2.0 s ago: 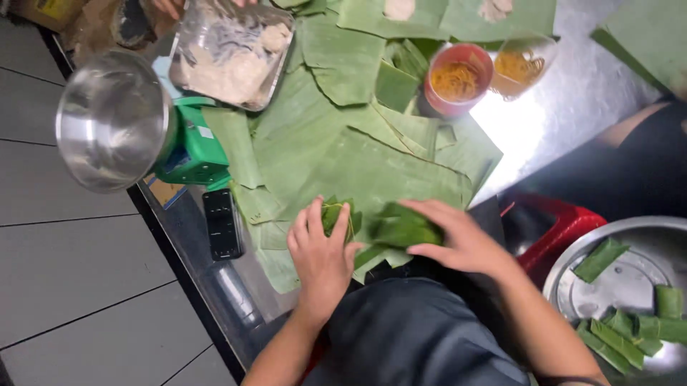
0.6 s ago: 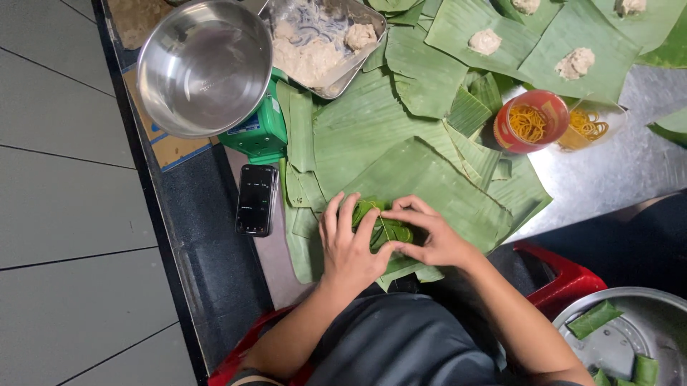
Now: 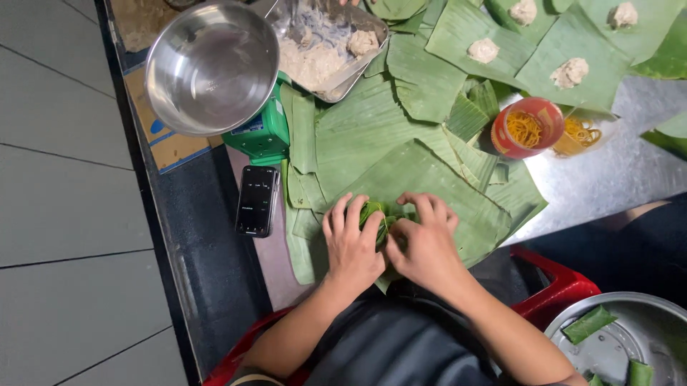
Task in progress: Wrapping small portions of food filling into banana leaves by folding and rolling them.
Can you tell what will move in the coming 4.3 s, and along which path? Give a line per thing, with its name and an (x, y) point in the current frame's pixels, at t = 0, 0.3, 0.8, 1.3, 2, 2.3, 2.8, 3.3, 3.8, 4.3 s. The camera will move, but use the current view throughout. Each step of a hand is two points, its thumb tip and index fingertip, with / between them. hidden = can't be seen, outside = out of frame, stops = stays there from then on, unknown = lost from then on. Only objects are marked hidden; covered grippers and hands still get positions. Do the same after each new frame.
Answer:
rubber-banded bundle of banana leaf rolls: (378, 222) (385, 224) (389, 227) (362, 226) (329, 222) (320, 226) (319, 224) (319, 225) (318, 229) (323, 223)
left hand: (385, 236)/(380, 216) (394, 238)/(381, 218) (398, 247)/(387, 220) (374, 245)/(354, 221) (315, 244)/(312, 232) (306, 242)/(311, 235) (307, 242)/(310, 237) (303, 240)/(307, 233) (310, 241)/(301, 230) (306, 236)/(310, 229)
right hand: (388, 242)/(395, 239) (413, 229)/(419, 226) (408, 236)/(407, 233) (383, 233)/(384, 233) (351, 232)/(358, 231) (335, 230)/(342, 229) (330, 235)/(336, 232) (331, 236)/(338, 233) stops

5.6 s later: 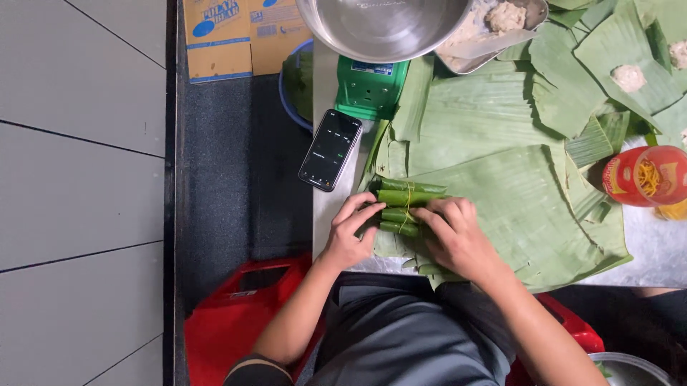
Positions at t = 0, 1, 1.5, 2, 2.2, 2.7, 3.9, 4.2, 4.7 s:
rubber-banded bundle of banana leaf rolls: (408, 206) (409, 208) (416, 208) (408, 205) (412, 208) (482, 249) (475, 211) (472, 214) (501, 224)
left hand: (375, 222)/(384, 206) (388, 199)/(385, 198) (389, 196)/(389, 200) (379, 184)/(375, 170) (383, 194)/(384, 171) (483, 264)/(504, 238) (479, 216)/(494, 191) (491, 256)/(481, 184) (510, 251)/(506, 197)
right hand: (430, 236)/(415, 211) (419, 195)/(412, 197) (437, 195)/(427, 197) (414, 229)/(420, 185) (425, 225)/(434, 187) (440, 269)/(485, 207) (473, 239)/(479, 220) (474, 233)/(489, 234) (436, 265)/(444, 257)

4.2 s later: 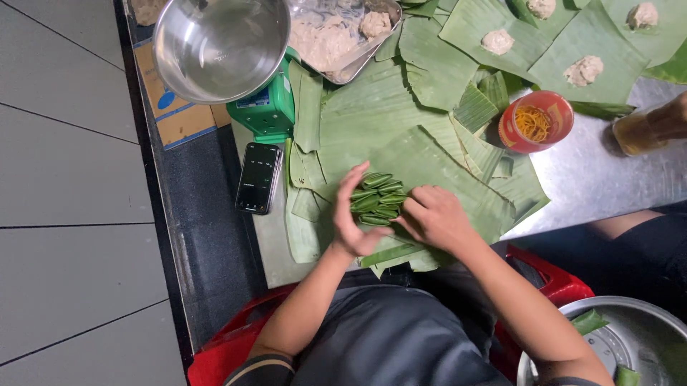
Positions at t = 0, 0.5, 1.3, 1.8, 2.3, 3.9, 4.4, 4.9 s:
rubber-banded bundle of banana leaf rolls: (377, 199) (390, 201) (385, 219) (379, 195) (381, 211) hidden (324, 177) (358, 188)
left hand: (382, 232)/(360, 171) (406, 223)/(385, 177) (405, 236)/(375, 208) (405, 221)/(362, 167) (403, 248)/(367, 181) unknown
right hand: (397, 216)/(411, 213) (371, 254)/(376, 244) (405, 237)/(413, 223) (402, 222)/(406, 208) (419, 233)/(424, 206) outside outside outside

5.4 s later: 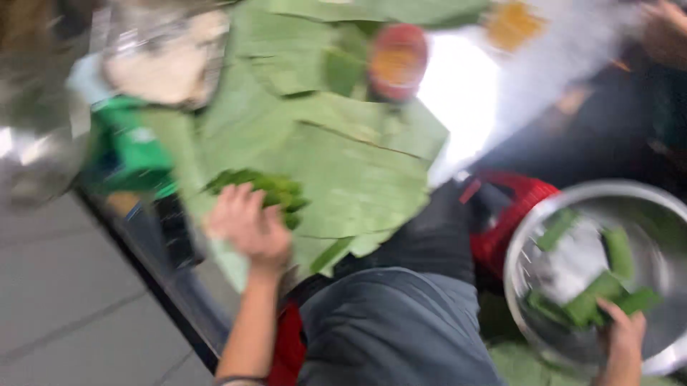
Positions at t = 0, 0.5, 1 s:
handful of banana leaf rolls: (608, 300) (377, 172) (330, 160)
left hand: (270, 208)/(260, 195) (284, 217)/(282, 217) (284, 220)/(286, 217)
right hand: (599, 296)/(611, 294) (377, 197)/(376, 161) (328, 196)/(334, 125)

